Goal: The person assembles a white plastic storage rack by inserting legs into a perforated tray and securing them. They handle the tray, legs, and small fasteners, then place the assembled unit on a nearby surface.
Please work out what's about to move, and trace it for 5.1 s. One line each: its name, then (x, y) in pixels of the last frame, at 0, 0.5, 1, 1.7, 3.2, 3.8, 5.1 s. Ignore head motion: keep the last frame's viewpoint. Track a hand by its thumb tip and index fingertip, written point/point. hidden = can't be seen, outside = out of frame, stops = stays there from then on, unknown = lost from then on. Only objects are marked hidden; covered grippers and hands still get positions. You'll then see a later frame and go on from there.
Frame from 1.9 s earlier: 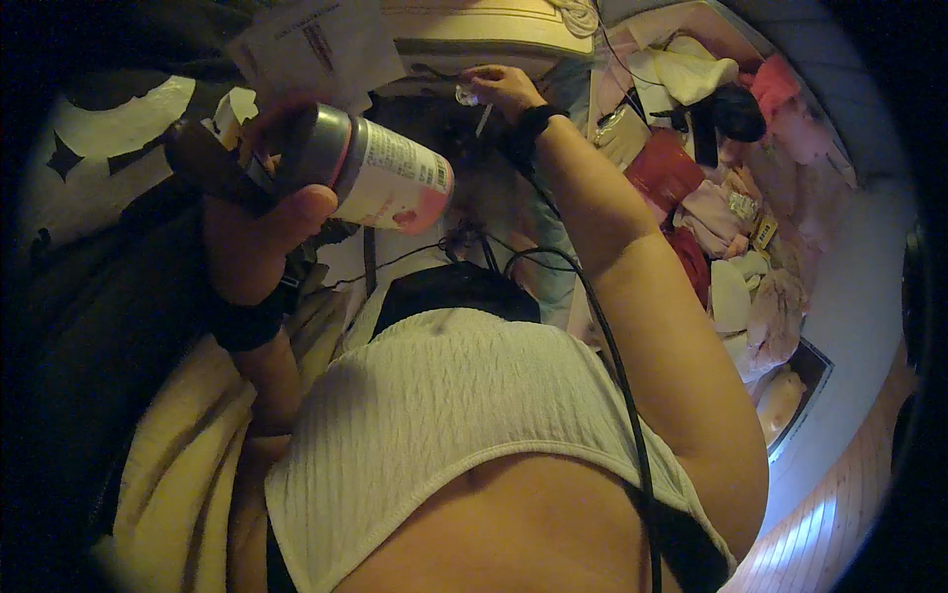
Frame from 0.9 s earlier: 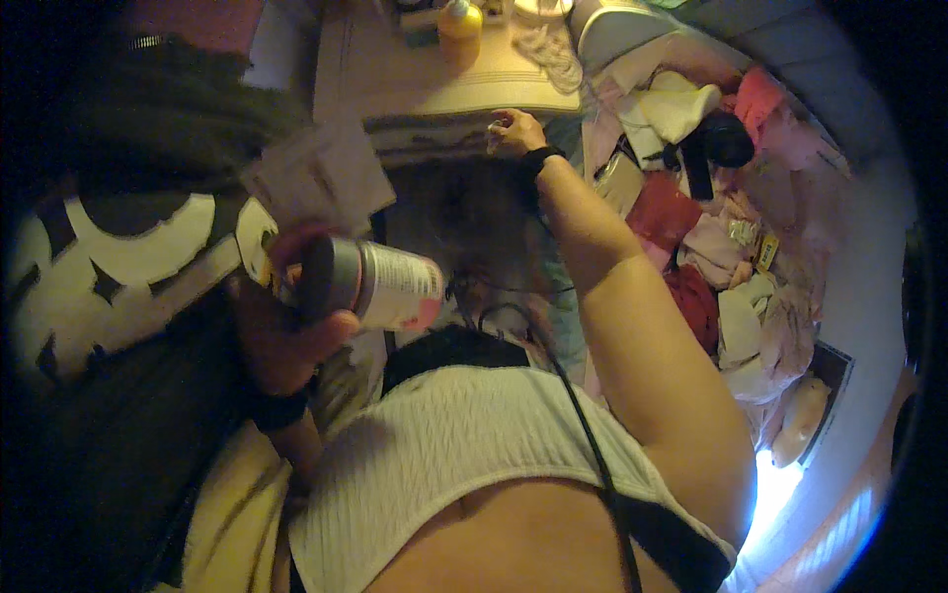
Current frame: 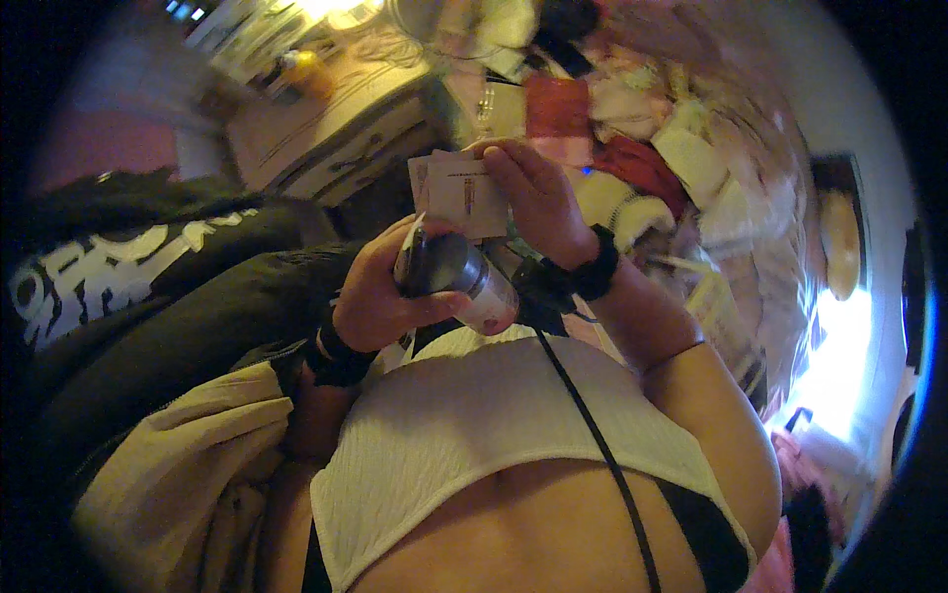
bunch of pink-labelled jar, sachets and dark-handled tool: (452, 267) (720, 430) (682, 301) (600, 183) (566, 171) (600, 189) (600, 189)
white perforated plastic storage rack: (714, 319) (714, 319) (714, 319) (711, 363) (703, 358) (704, 348) (778, 305)
left hand: (466, 308)/(455, 237) (677, 425)/(694, 363) (689, 305)/(666, 246) (585, 189)/(588, 172) (550, 164)/(560, 147) (692, 358)/(680, 340) (831, 330)/(810, 322)
right hand: (485, 152)/(465, 157) (728, 326)/(719, 307) (711, 376)/(705, 373) (672, 384)/(670, 395) (654, 390)/(654, 393) (687, 394)/(678, 381) (741, 404)/(778, 422)

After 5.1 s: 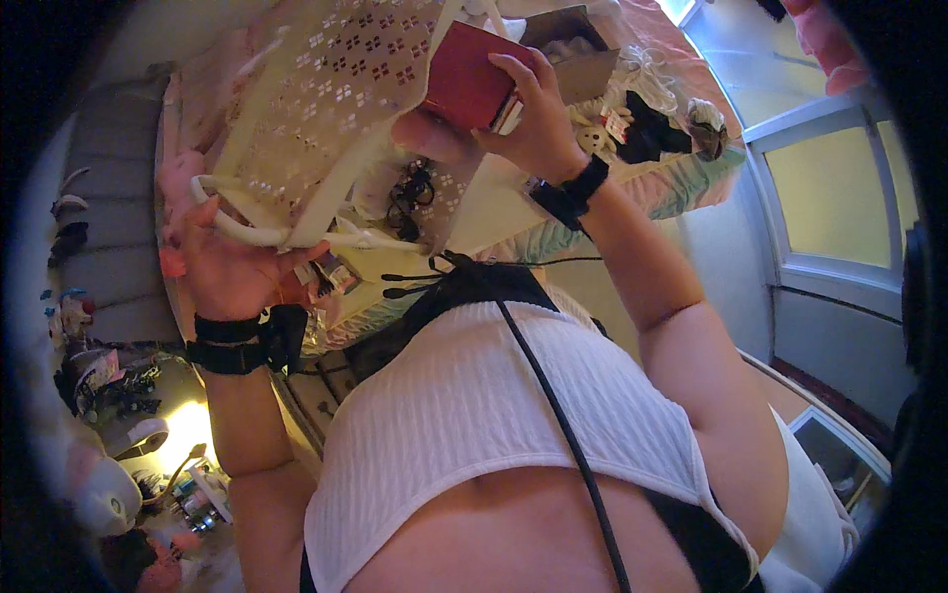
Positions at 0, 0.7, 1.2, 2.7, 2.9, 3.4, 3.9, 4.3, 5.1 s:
white perforated plastic storage rack: (341, 111) (331, 109) (286, 134) (270, 195) (271, 197) (277, 195) (285, 192) (247, 218) (252, 224)
red AUX box: (474, 80) (439, 125) (538, 106) (424, 220) stops
pink cylindrical bottle: (430, 138) (378, 183) (349, 211) (512, 162) (474, 135) stops
white plastic-wrapped bundle: hidden hidden (318, 183) (310, 221) (311, 204) (340, 208) (349, 196) (421, 98) (439, 144)
coiled black power cord: (410, 199) (367, 195) (343, 194) (333, 232) (333, 226) (339, 243) (347, 239) (308, 248) (339, 267)
left hand: (211, 201)/(261, 160) (228, 203)/(276, 160) (207, 231)/(246, 195) (177, 303)/(215, 255) (170, 304)/(212, 256) (188, 295)/(223, 252) (195, 298)/(227, 252) (176, 318)/(205, 276) (160, 333)/(204, 282)
right hand: (480, 128)/(495, 52) (449, 190)/(417, 181) (563, 183)/(594, 135) (511, 127)/(519, 124) (484, 99)/(489, 89) (362, 183)/(344, 158) (358, 191)/(342, 185) (449, 115)/(457, 90) (319, 250)/(309, 242)

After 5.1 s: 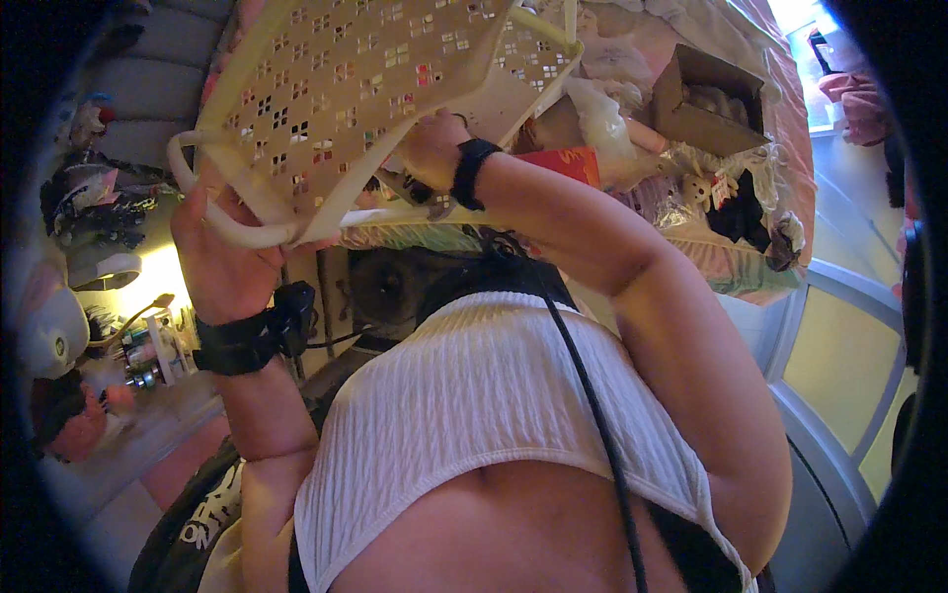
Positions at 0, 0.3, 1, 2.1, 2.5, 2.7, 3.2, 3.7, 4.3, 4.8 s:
white perforated plastic storage rack: (370, 96) (334, 102) (346, 113) (304, 114) (291, 130) (284, 147) (295, 140) (266, 138) (259, 130) (268, 130)
coiled black power cord: (416, 181) (499, 93) hidden hidden hidden hidden hidden hidden hidden hidden
small clear bottle with green cap: hidden hidden hidden hidden hidden hidden hidden (346, 112) (357, 104) (371, 121)
left hand: (181, 190)/(265, 139) (190, 182)/(255, 146) (153, 182)/(257, 132) (134, 201)/(205, 140) (130, 229)/(202, 169) (124, 245)/(193, 176) (97, 240)/(195, 164) (104, 230)/(172, 164) (103, 240)/(165, 176) (107, 236)/(181, 173)
right hand: (404, 152)/(395, 139) (513, 103)/(513, 83) (393, 114)/(388, 109) (421, 113)/(397, 104) (416, 129)/(392, 109) (405, 121)/(395, 100) (385, 129)/(361, 117) (366, 147)/(341, 126) (355, 101)/(345, 102) (388, 103)/(364, 105)

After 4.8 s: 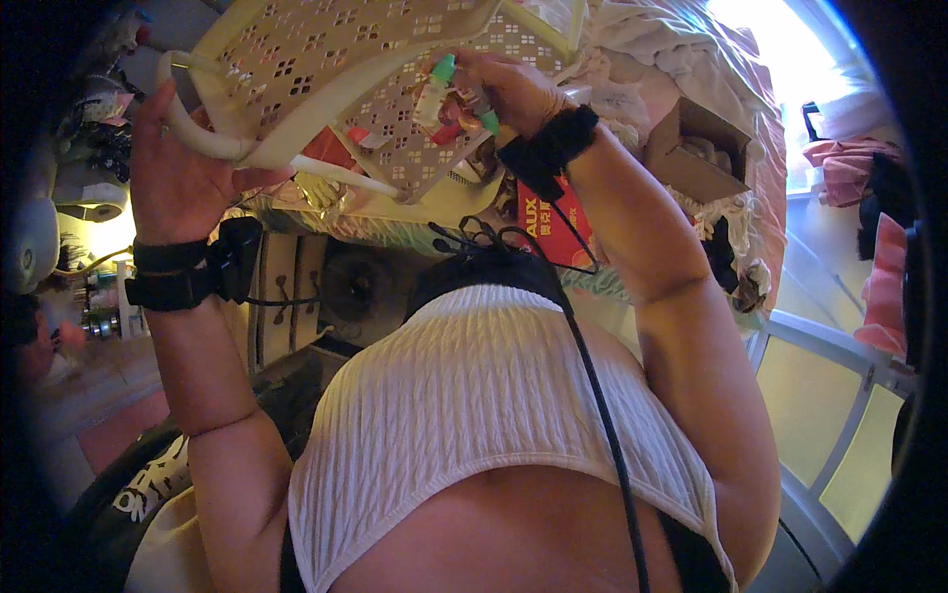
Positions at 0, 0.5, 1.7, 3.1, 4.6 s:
white perforated plastic storage rack: (355, 59) (361, 59) (366, 77) (332, 74) (346, 95)
small clear bottle with green cap: (480, 110) (495, 123) hidden hidden hidden
small clear bottle with green cap: (434, 90) (436, 97) hidden hidden (615, 114)
left hand: (157, 93)/(250, 70) (159, 90)/(255, 73) (153, 90)/(268, 71) (148, 96)/(230, 68) (171, 116)/(232, 90)
right hand: (456, 78)/(430, 76) (464, 97)/(447, 78) (401, 101)/(387, 85) (459, 72)/(451, 60) (592, 66)/(580, 73)

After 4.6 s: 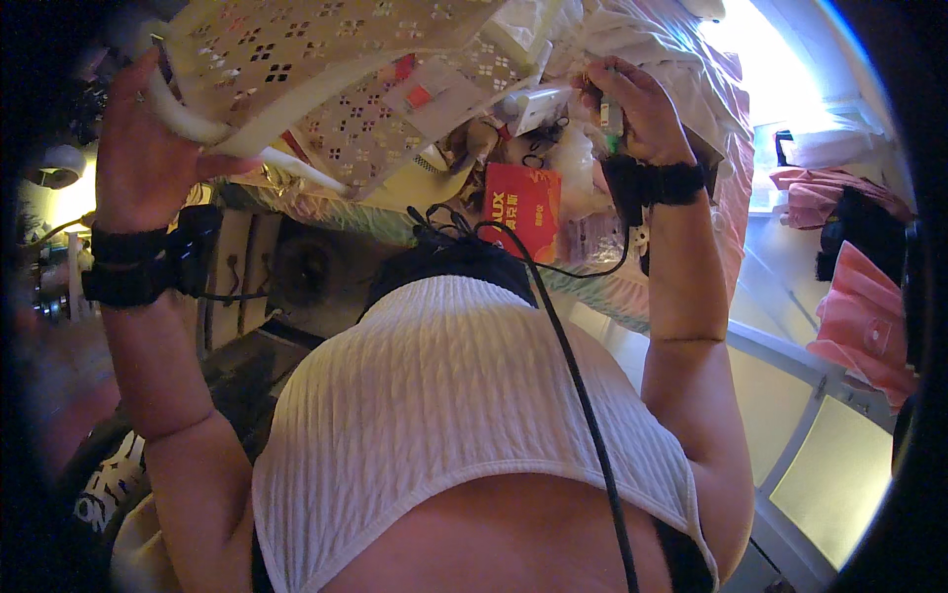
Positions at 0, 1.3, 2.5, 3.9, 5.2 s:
white perforated plastic storage rack: (341, 62) (378, 52) (429, 60) (459, 74) (449, 33)
small clear packet with red item: (432, 98) (469, 98) (474, 139) hidden (539, 155)
left hand: (147, 63)/(216, 42) (144, 31)/(249, 27) (170, 1)/(279, 19) outside/(294, 12) unknown
right hand: (597, 71)/(582, 76) (503, 72)/(503, 63) (532, 86)/(527, 72) (366, 109)/(351, 86) (472, 38)/(489, 28)

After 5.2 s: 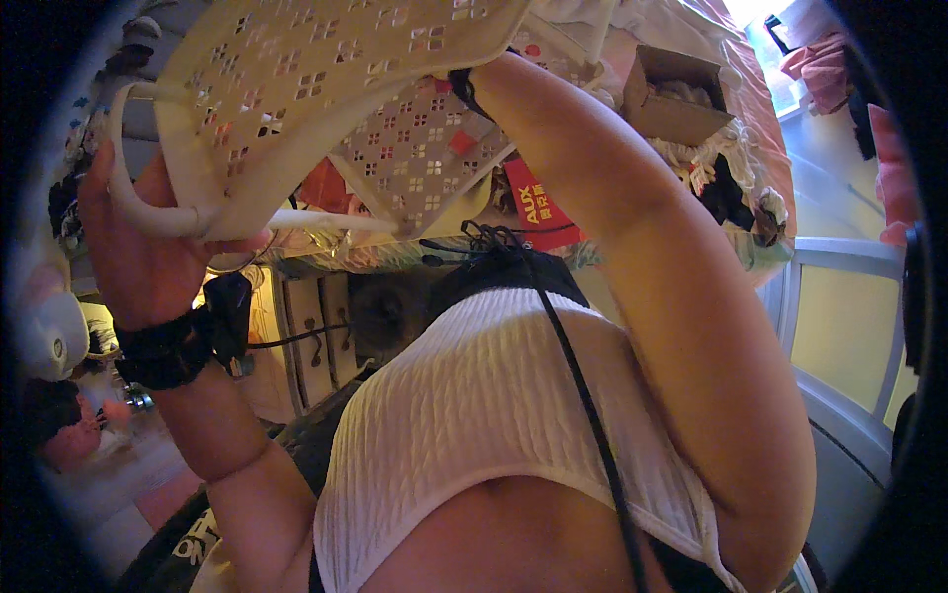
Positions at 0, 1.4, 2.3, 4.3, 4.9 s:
white perforated plastic storage rack: (341, 86) (375, 105) (397, 106) (594, 105) (551, 113)
small clear packet with red item: (468, 138) (435, 181) hidden (601, 253) (583, 249)
left hand: (102, 158)/(216, 122) (156, 157)/(256, 114) (148, 161)/(236, 128) (455, 80)/(498, 80) (432, 111)/(462, 127)
right hand: (422, 62)/(434, 46) (447, 173)/(422, 159) (479, 64)/(478, 46) (608, 262)/(612, 252) (594, 225)/(598, 226)

